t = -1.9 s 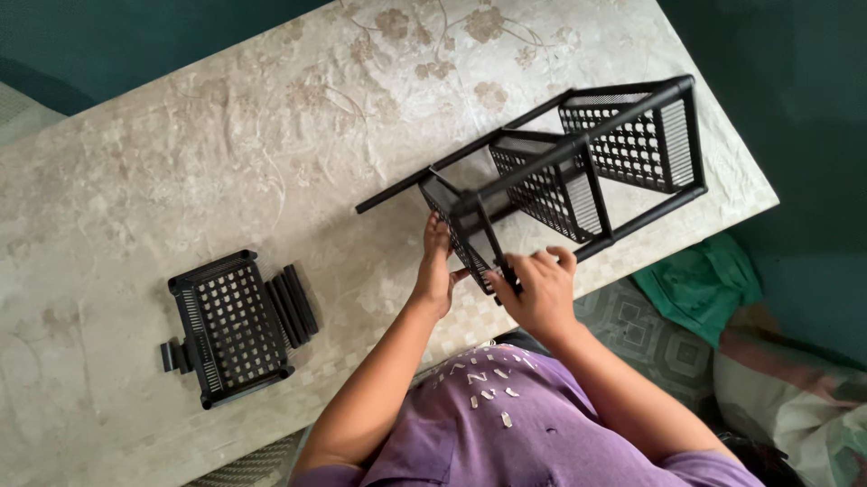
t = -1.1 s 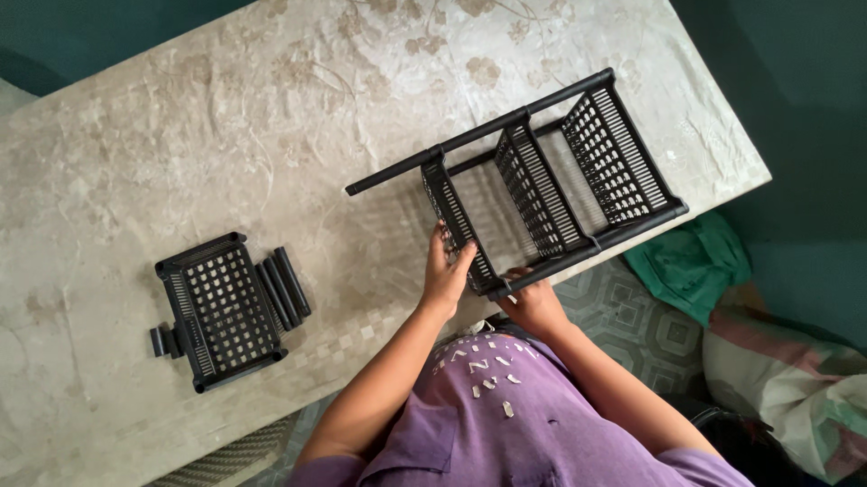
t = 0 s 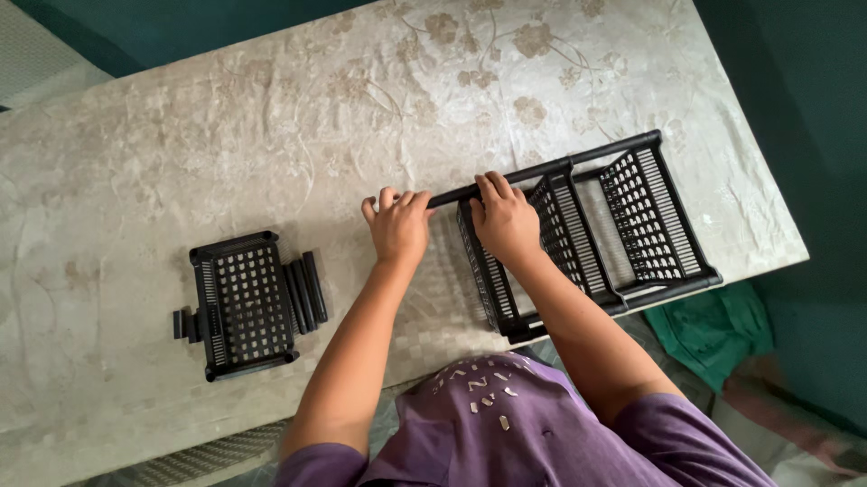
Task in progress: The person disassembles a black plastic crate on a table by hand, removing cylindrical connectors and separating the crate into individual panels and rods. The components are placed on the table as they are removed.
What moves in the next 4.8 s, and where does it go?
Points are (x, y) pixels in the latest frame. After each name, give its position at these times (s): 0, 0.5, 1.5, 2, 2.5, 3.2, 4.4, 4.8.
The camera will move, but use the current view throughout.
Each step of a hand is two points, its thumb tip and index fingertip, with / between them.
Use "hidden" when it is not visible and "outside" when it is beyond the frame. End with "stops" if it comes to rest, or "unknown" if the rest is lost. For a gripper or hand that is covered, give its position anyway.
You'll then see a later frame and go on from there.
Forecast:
black plastic tiered rack: (576, 233) (575, 234) (584, 243) (584, 243) (584, 243) (632, 222) (616, 228) (618, 224)
black perforated plastic tray: (488, 271) (488, 273) (494, 270) (494, 270) (494, 270) (532, 253) (520, 262) (525, 253)
black plastic rod: (423, 203) (422, 205) (359, 306) (354, 271) stops
black plastic rod: (569, 318) (570, 321) (591, 324) (591, 324) (591, 324) (611, 312) (603, 315) (605, 307)
left hand: (430, 209)/(426, 198) (426, 211)/(425, 199) (346, 310)/(343, 308) (320, 346)/(315, 334) (362, 331)/(357, 317) (523, 239)/(505, 213) (511, 178)/(507, 170) (513, 176)/(500, 158)
right hand: (474, 200)/(480, 176) (473, 201)/(476, 178) (352, 335)/(351, 318) (335, 291)/(347, 273) (368, 313)/(368, 293) (604, 222)/(599, 204) (546, 172)/(540, 160) (574, 190)/(570, 160)

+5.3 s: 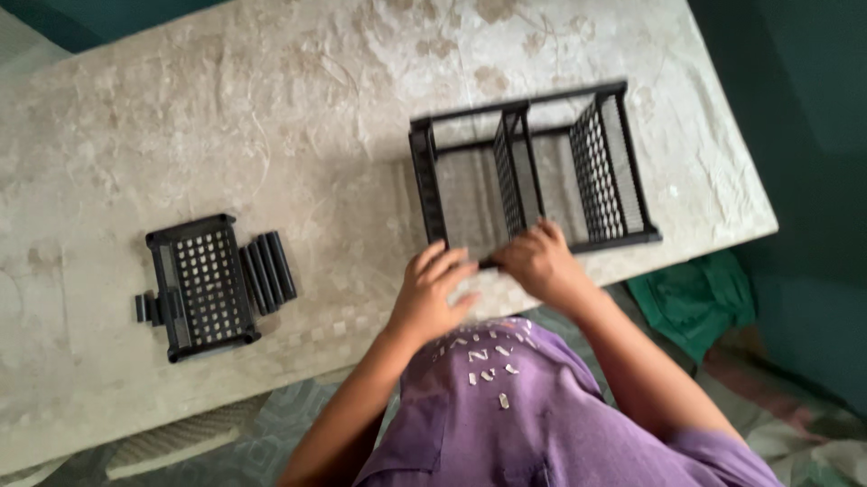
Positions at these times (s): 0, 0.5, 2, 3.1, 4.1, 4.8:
black plastic tiered rack: (531, 176) (541, 171) (550, 168) (537, 124) (535, 127) (536, 136)
black perforated plastic tray: (428, 189) (437, 177) (432, 188) (416, 163) (414, 167) (414, 184)
black plastic rod: (499, 260) (507, 251) (515, 203) (468, 86) (463, 83) (461, 94)
black plastic rod: hidden hidden (497, 270) (492, 199) (507, 196) (511, 207)
left hand: (477, 295)/(473, 266) (470, 271)/(470, 245) (463, 271)/(440, 249) (455, 219)/(426, 178) (453, 249)/(423, 217) (451, 237)/(442, 236)
right hand: (503, 273)/(497, 258) (493, 261)/(484, 249) (521, 274)/(506, 260) (496, 209)/(492, 187) (480, 237)/(470, 221) (473, 236)/(472, 229)

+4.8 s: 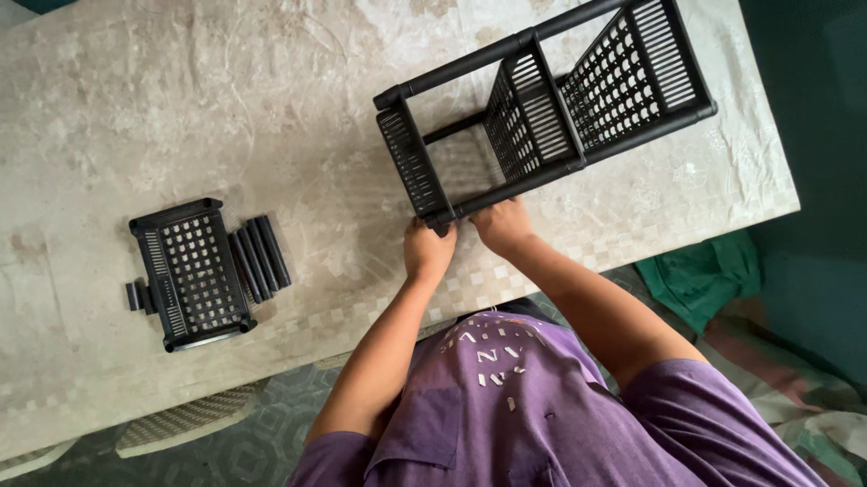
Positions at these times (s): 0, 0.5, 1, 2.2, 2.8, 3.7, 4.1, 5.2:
black plastic tiered rack: (542, 111) (539, 111) (541, 103) (523, 63) (527, 69) (507, 166) (513, 178) (508, 182)
black perforated plastic tray: (413, 162) (410, 164) (412, 160) (407, 134) (425, 133) (405, 187) (410, 211) (409, 217)
black plastic rod: (463, 65) (462, 66) (467, 62) (453, 28) (458, 40) (470, 253) (483, 264) (487, 271)
black plastic rod: (515, 187) (511, 189) (510, 185) (488, 148) (496, 151) (463, 246) (465, 257) (466, 259)
left hand: (452, 218)/(443, 217) (451, 218)/(441, 215) (454, 212)/(414, 190) (385, 150)/(369, 134) (441, 107)/(404, 70) (421, 250)/(399, 202) (410, 135)/(398, 100) (407, 173)/(357, 120)
right hand: (474, 217)/(473, 210) (478, 213)/(470, 210) (478, 212)/(468, 206) (506, 87)/(502, 67) (491, 50)/(496, 27) (496, 251)/(495, 194) (421, 123)/(414, 98) (422, 152)/(419, 147)

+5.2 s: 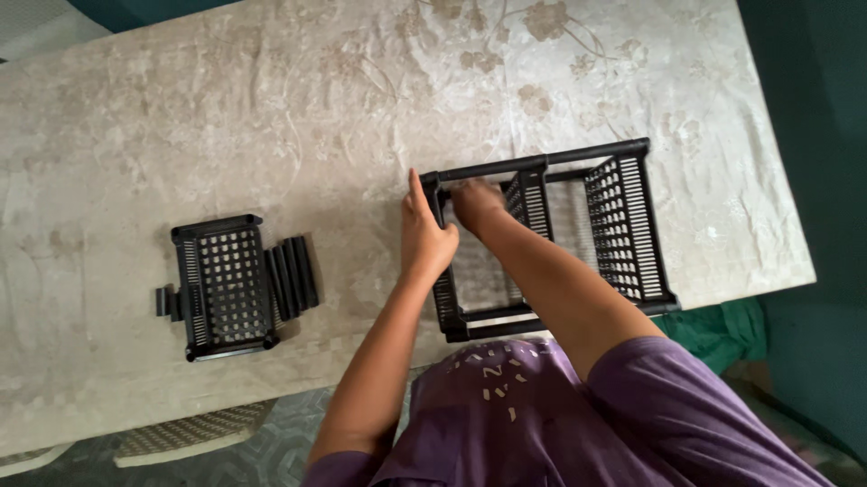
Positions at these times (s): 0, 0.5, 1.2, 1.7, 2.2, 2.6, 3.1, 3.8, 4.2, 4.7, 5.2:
black plastic tiered rack: (545, 241) (554, 244) (562, 225) (585, 218) (583, 218) (574, 217) stops
black perforated plastic tray: (442, 264) (454, 274) (451, 235) (417, 251) (391, 251) (379, 245) (370, 248) (368, 248) (340, 247) (344, 254) (344, 254)
black plastic rod: (515, 327) (522, 332) (529, 310) (520, 307) (504, 303) (491, 303) (488, 300) (507, 297) stops
black plastic rod: (494, 313) (503, 313) hidden hidden hidden hidden hidden (455, 299) (455, 299) (455, 299) hidden
left hand: (447, 223)/(406, 167) (459, 228)/(415, 173) (477, 286)/(459, 235) (426, 294)/(398, 247) (402, 298)/(369, 255) (386, 291)/(354, 247) (346, 291)/(324, 261) (335, 296)/(325, 288) (310, 294)/(299, 287) (356, 288)/(340, 266) (461, 288)/(463, 271)
right hand: (458, 199)/(455, 192) (473, 201)/(467, 192) (495, 330)/(493, 313) (482, 327)/(471, 297) (467, 321)/(452, 304) (467, 319)/(444, 303) (461, 317)/(442, 300) (394, 355)/(381, 319) (382, 290)/(385, 249) (381, 342)/(370, 300) (559, 288)/(570, 256)

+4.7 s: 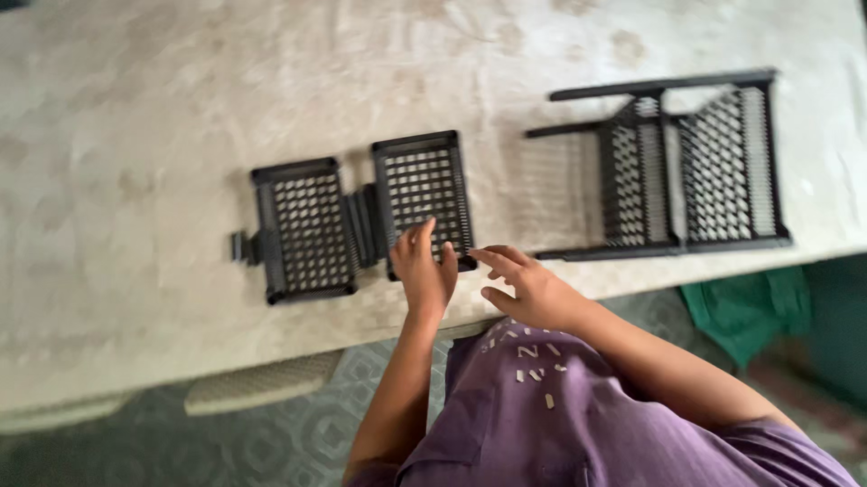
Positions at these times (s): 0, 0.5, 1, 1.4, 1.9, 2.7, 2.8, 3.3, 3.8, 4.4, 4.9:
black plastic tiered rack: (677, 169) (677, 169) (670, 140) (671, 135) (663, 135) (673, 134) (675, 133) (681, 134) (679, 135) (684, 136) (670, 137)
black plastic rod: (616, 253) (616, 253) (617, 236) (606, 233) (598, 234) (605, 231) (609, 230) (617, 231) (607, 230) (592, 235) (523, 240)
left hand: (446, 246)/(431, 222) (566, 243)/(565, 226) (639, 249)/(639, 222) (645, 241)/(637, 230) (643, 239)/(633, 229) (647, 238)/(638, 221) (650, 241)/(645, 217) (646, 245)/(643, 213) (633, 244)/(627, 217) (614, 239)/(606, 229) (528, 233)/(514, 231)
right hand: (488, 297)/(475, 253) (683, 241)/(697, 207) (686, 240)/(693, 220) (686, 235)/(688, 204) (675, 234)/(678, 203) (680, 232)/(683, 201) (681, 230)/(686, 199) (686, 228)/(691, 198) (686, 229)/(691, 199) (682, 229)/(688, 197) (541, 284)/(538, 243)

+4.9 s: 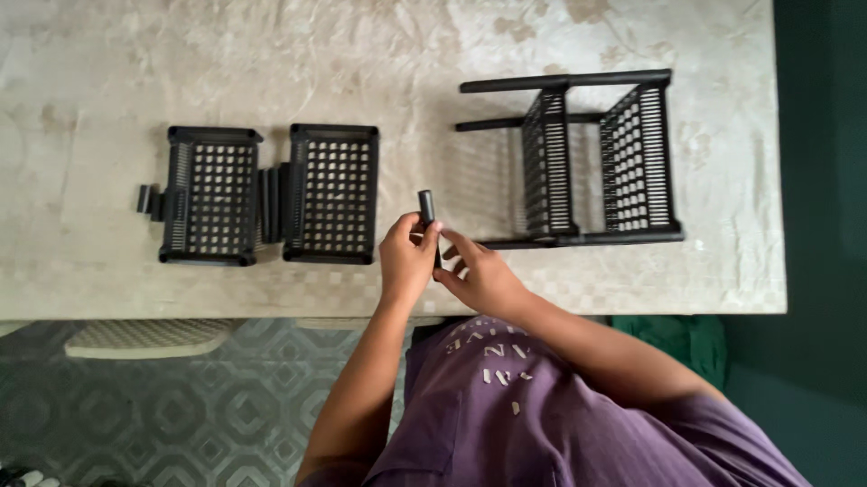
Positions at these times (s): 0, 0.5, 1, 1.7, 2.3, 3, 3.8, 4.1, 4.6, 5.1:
black plastic tiered rack: (593, 162) (593, 162) (593, 162) (605, 156) (641, 201) (628, 140) (627, 138) (628, 140) (630, 142) (634, 148)
black plastic rod: (431, 230) (392, 200) (384, 195) stops
black plastic rod: (504, 245) (504, 245) (504, 245) (516, 240) (512, 266) (498, 184) (504, 187) (505, 189) (507, 192) (492, 195)
left hand: (438, 224)/(427, 222) (375, 232)/(366, 219) (392, 232)/(386, 215) (508, 257)/(508, 233) (554, 282)/(547, 266) (539, 198)/(543, 175) (552, 207)/(555, 175) (557, 204)/(553, 188) (562, 211)/(552, 190) (546, 207)/(536, 196)
right hand: (442, 276)/(445, 235) (389, 214)/(404, 190) (400, 225)/(414, 198) (579, 250)/(593, 211) (634, 189)/(637, 164) (595, 196)/(590, 159) (577, 200)/(584, 178) (579, 202)/(586, 180) (581, 205)/(590, 182) (586, 210)/(595, 187)

